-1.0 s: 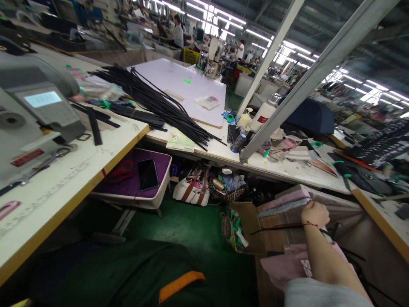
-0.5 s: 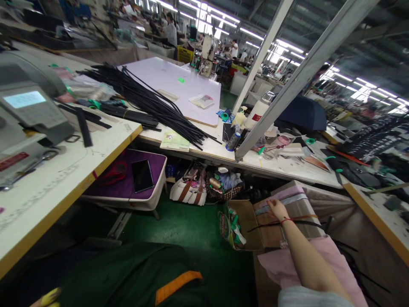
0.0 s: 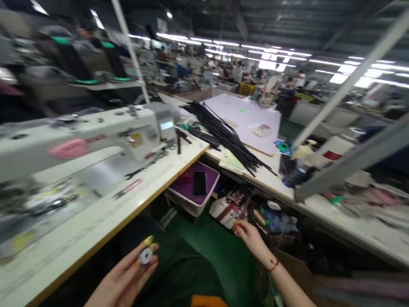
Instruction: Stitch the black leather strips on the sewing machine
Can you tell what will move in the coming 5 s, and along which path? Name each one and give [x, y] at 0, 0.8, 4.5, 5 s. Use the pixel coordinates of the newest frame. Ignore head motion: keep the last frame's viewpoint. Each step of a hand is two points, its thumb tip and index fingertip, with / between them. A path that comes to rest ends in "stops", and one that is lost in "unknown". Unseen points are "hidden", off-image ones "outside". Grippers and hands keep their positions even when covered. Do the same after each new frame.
small metal bobbin: [146, 256] [49, 244] hidden outside
left hand: [135, 260]/[142, 242] [43, 252]/[50, 238] unknown
right hand: [237, 227]/[234, 226] [60, 235]/[66, 236] [59, 105]/[62, 109] [63, 109]/[69, 113]

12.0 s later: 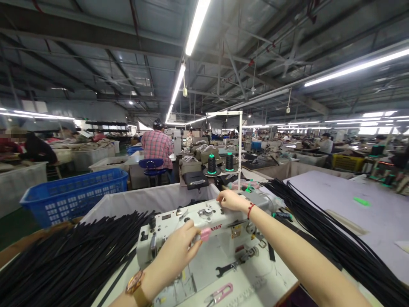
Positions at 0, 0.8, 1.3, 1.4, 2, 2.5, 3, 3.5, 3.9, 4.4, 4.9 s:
pink thread snips: [220, 295] [220, 295] [220, 295] [216, 288] [216, 270] [214, 217] [194, 266] [189, 300] [190, 299] outside hidden
small metal bobbin: hidden hidden hidden hidden hidden [203, 234] [188, 275] outside outside outside outside
left hand: [200, 238]/[203, 238] [199, 240]/[202, 240] [200, 240]/[204, 239] [200, 240]/[204, 240] [200, 239]/[202, 239] [206, 237]/[210, 235] [189, 278]/[191, 272] outside outside/[185, 305] outside outside
right hand: [225, 201]/[219, 200] [228, 182]/[227, 181] [226, 280]/[224, 280] [226, 278]/[224, 281] [227, 277]/[220, 273] [216, 220]/[218, 220] [206, 279]/[204, 261] [199, 306]/outside outside [192, 306]/outside outside

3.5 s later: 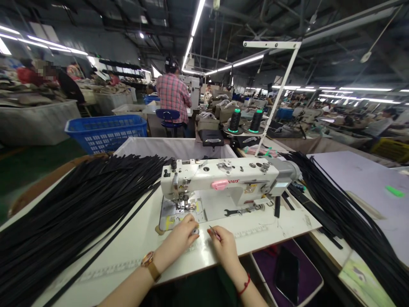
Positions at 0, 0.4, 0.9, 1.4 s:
pink thread snips: [215, 235] [213, 232] [210, 244] hidden
small metal bobbin: [196, 231] [195, 231] [192, 234] [175, 262]
left hand: [197, 235]/[200, 233] [197, 236]/[200, 228] [197, 241]/[196, 229] [176, 265]/[181, 248]
right hand: [211, 232]/[211, 241] [213, 237]/[208, 237] [206, 231]/[205, 240] [193, 241]/[194, 254]

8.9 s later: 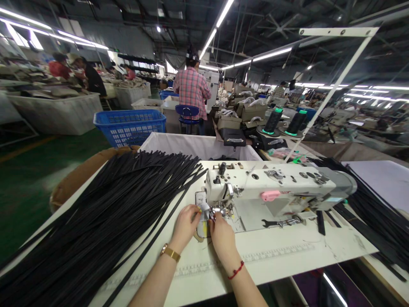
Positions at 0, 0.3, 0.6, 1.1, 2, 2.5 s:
pink thread snips: [212, 217] [212, 219] [215, 221] [218, 223] [214, 229] [214, 229]
right hand: [213, 219]/[213, 219] [214, 221]/[214, 220] [218, 223]/[217, 222] [222, 227]/[221, 224] [218, 211]/[219, 209] [217, 210]/[216, 211]

